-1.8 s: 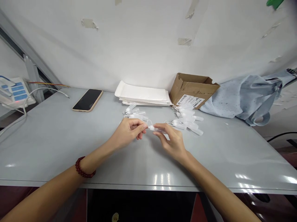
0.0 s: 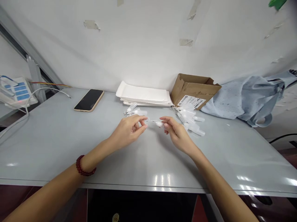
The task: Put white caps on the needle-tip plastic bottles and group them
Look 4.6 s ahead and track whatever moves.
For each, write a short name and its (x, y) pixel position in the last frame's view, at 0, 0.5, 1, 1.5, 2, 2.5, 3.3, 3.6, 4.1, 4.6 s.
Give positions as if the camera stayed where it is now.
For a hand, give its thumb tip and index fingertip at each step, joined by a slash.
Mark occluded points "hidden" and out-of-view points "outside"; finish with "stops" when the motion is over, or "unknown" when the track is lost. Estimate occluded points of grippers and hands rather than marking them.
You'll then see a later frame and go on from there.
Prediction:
translucent needle-tip bottle with white cap: (161, 125) (162, 128) (161, 130) (162, 130) (162, 131) (162, 132) (161, 135) (161, 136) (163, 133) (161, 135)
left hand: (146, 125)/(148, 120) (147, 126)/(148, 128) (149, 128)/(151, 131) (149, 129)/(151, 131) (149, 130)/(151, 132) (149, 132)/(152, 134) (150, 135)/(152, 138) (150, 136)/(153, 139) (152, 135)/(154, 135) (152, 135)/(154, 139)
right hand: (166, 124)/(160, 120) (166, 124)/(159, 121) (164, 125)/(158, 123) (164, 125)/(159, 122) (164, 125)/(158, 122) (164, 127)/(158, 124) (164, 129)/(158, 126) (164, 130)/(158, 127) (166, 126)/(160, 124) (164, 128)/(158, 127)

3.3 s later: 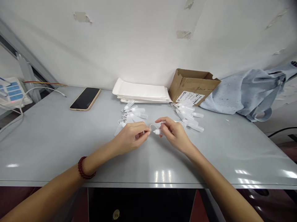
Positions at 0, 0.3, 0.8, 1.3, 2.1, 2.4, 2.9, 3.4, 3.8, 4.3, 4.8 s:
translucent needle-tip bottle with white cap: (159, 132) (159, 133) (161, 130) (159, 133) (162, 131) (160, 134) (159, 134) (128, 129) (128, 129) hidden hidden
translucent needle-tip bottle with white cap: hidden hidden hidden hidden hidden hidden (177, 123) (177, 123) (177, 124) (163, 125) (159, 131)
left hand: (148, 132)/(151, 136) (148, 133)/(151, 137) (150, 133)/(152, 133) (150, 132)/(152, 136) (152, 134)/(153, 131) (150, 133)/(152, 138) (150, 134)/(152, 138) (126, 110)/(128, 112) (126, 109)/(127, 109) (142, 123)/(147, 118) (146, 124)/(147, 125)
right hand: (163, 126)/(156, 124) (163, 127)/(156, 124) (164, 123)/(158, 121) (162, 125)/(156, 125) (165, 122)/(161, 122) (164, 125)/(159, 124) (161, 125)/(157, 125) (170, 120)/(169, 114) (181, 126)/(173, 121) (164, 126)/(161, 122) (158, 129)/(154, 128)

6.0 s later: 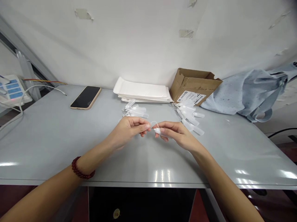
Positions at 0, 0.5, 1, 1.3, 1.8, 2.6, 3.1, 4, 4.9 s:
left hand: (151, 126)/(151, 128) (150, 126)/(150, 128) (150, 125)/(151, 128) (151, 127)/(151, 130) (150, 129)/(151, 133) (151, 124)/(152, 129) (152, 130)/(151, 134) (153, 131)/(151, 136) (151, 129)/(149, 134)
right hand: (160, 129)/(152, 130) (159, 128)/(150, 123) (157, 129)/(151, 120) (159, 127)/(152, 120) (158, 130)/(151, 122) (161, 127)/(153, 119) (159, 130)/(151, 123) (159, 132)/(150, 125) (156, 130)/(150, 125)

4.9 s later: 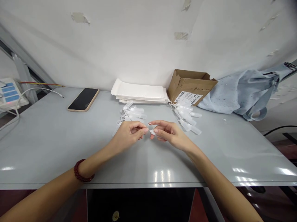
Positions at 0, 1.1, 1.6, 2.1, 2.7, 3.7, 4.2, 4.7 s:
translucent needle-tip bottle with white cap: (155, 133) (129, 122) (129, 123) hidden hidden hidden hidden hidden
translucent needle-tip bottle with white cap: (185, 125) (185, 125) (180, 122) (158, 129) (156, 136) (157, 138) (157, 138) (156, 141)
left hand: (148, 130)/(147, 135) (127, 112)/(126, 117) (126, 108)/(125, 109) (140, 120)/(141, 115) (144, 125)/(145, 126) (145, 127)/(145, 127) (144, 128)/(145, 129) (150, 130)/(149, 133)
right hand: (154, 130)/(148, 126) (181, 121)/(186, 125) (179, 124)/(180, 124) (159, 132)/(159, 132) (157, 140)/(158, 141) (158, 140)/(163, 142) (158, 140)/(163, 142) (158, 142)/(168, 142)

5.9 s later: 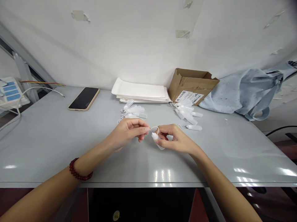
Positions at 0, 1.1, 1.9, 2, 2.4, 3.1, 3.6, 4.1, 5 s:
left hand: (151, 128)/(149, 132) (151, 129)/(150, 130) (158, 148)/(154, 121) (157, 147)/(154, 122) (155, 146)/(155, 123) (157, 147)/(154, 123) stops
right hand: (159, 141)/(167, 143) (156, 138)/(167, 141) (154, 132)/(160, 139) (154, 132)/(160, 139) (154, 133)/(159, 139) (154, 133)/(162, 139) stops

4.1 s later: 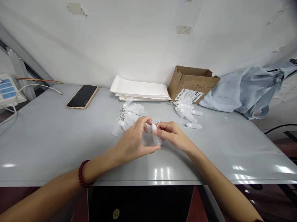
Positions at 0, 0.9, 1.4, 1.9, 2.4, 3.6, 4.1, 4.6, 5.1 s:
translucent needle-tip bottle with white cap: (156, 135) (156, 135) (156, 135) (157, 135) (152, 130) (132, 117) hidden hidden hidden
translucent needle-tip bottle with white cap: (194, 126) (194, 126) (194, 126) (194, 126) (194, 126) (183, 123) (160, 129) (161, 126) (160, 125)
translucent needle-tip bottle with white cap: hidden hidden hidden hidden hidden (176, 113) (157, 107) stops
left hand: (157, 146)/(153, 122) (157, 147)/(153, 123) (156, 146)/(154, 124) (159, 148)/(153, 120) (153, 140)/(149, 117) (142, 118)/(137, 104) (148, 126)/(149, 116) (144, 120)/(147, 119) (148, 124)/(150, 119)
right hand: (153, 131)/(161, 138) (153, 131)/(161, 139) (153, 132)/(161, 139) (154, 131)/(161, 138) (153, 130)/(153, 132) (180, 126)/(178, 125) (157, 132)/(153, 129) (157, 129)/(154, 124) (156, 129)/(154, 125)

